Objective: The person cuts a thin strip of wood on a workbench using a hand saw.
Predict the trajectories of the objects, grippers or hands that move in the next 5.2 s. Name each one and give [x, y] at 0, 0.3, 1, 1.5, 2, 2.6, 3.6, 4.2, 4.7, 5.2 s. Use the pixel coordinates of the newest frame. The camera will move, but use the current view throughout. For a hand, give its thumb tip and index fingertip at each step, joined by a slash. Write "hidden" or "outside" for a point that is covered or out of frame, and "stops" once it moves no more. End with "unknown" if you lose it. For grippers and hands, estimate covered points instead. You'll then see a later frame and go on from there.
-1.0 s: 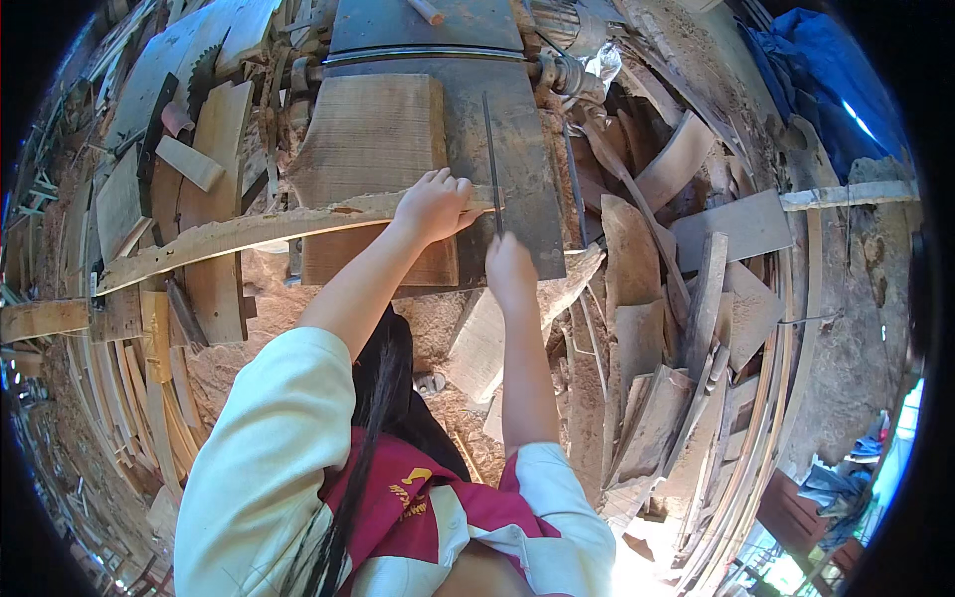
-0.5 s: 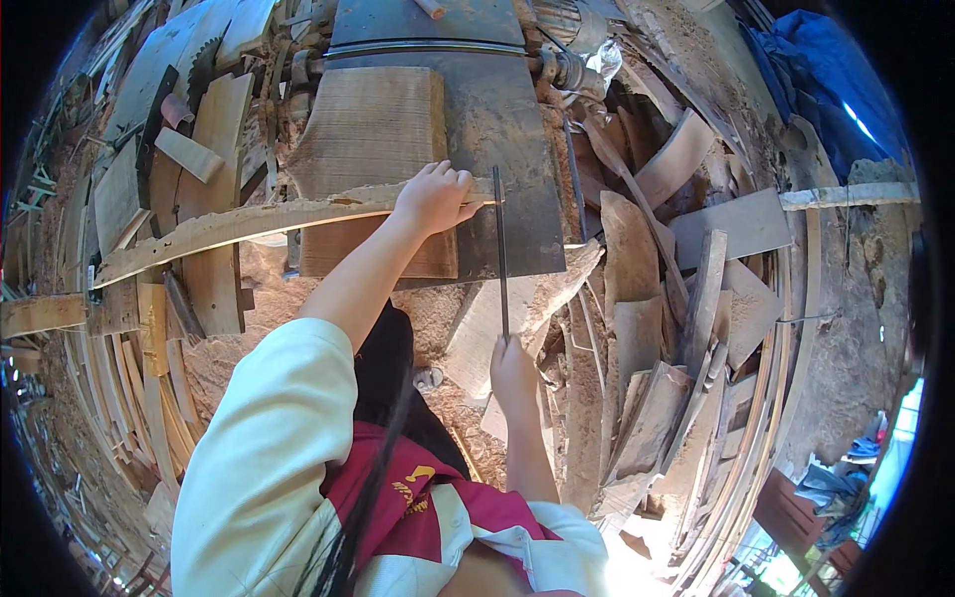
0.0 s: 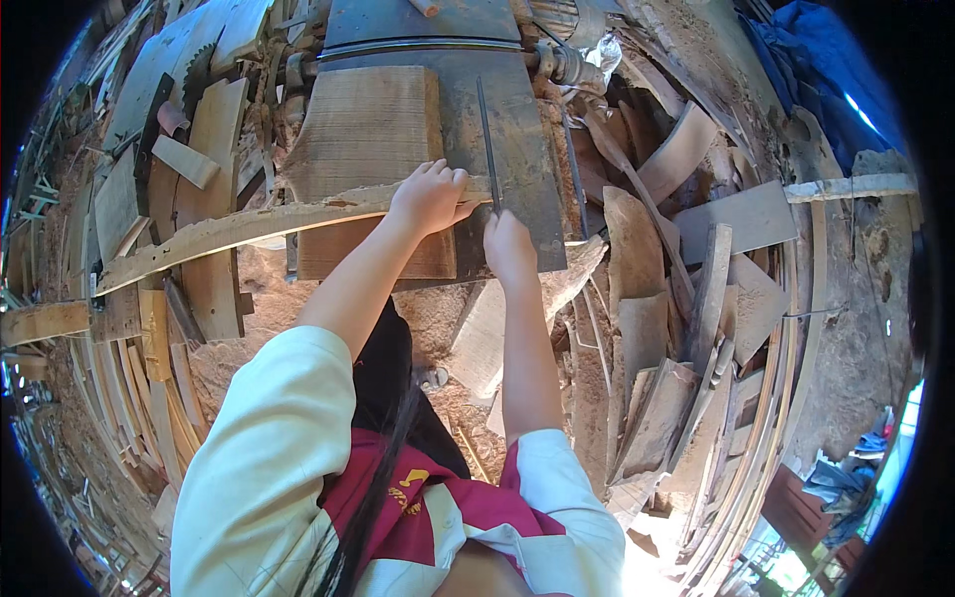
thin dark hand saw blade: [488, 148] [495, 201] [488, 150] [502, 274] [487, 144] [496, 228] [489, 193] [495, 273] [485, 141] [496, 240]
right hand: [494, 219]/[499, 233] [499, 282]/[504, 291] [494, 221]/[498, 234] [510, 359]/[513, 366] [492, 220]/[497, 232] [504, 308]/[506, 317] [496, 273]/[500, 283] [497, 351]/[501, 357] [492, 216]/[497, 227] [498, 324]/[500, 332]

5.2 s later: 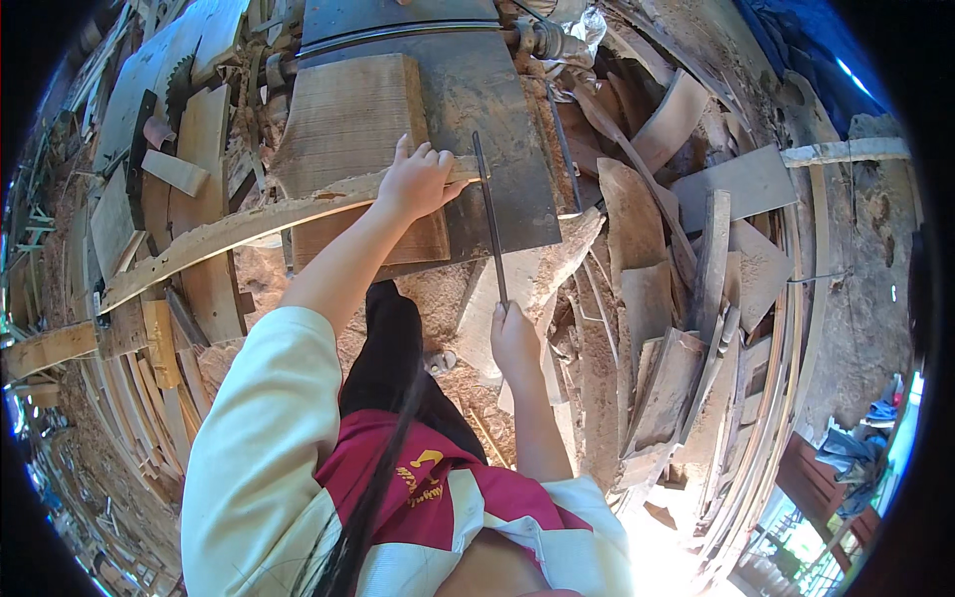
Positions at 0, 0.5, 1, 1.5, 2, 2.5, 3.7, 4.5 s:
thin dark hand saw blade: [491, 219] [479, 146] [488, 197] [479, 142] [497, 249] [499, 250] [507, 184] [504, 111]
long thin rough-edged wood strip: [284, 213] [286, 213] [284, 214] [288, 212] [279, 214] [275, 215] [263, 208] [234, 199]
left hand: [461, 182]/[440, 163] [463, 181]/[443, 162] [461, 181]/[441, 161] [463, 184]/[444, 162] [463, 181]/[442, 163] [464, 180]/[441, 162] [463, 138]/[433, 147] [351, 161]/[352, 149]
right hand: [498, 303]/[502, 311] [486, 225]/[494, 234] [493, 280]/[499, 287] [488, 222]/[493, 230] [508, 339]/[509, 342] [514, 336]/[513, 337] [523, 282]/[522, 281] [523, 182]/[527, 191]

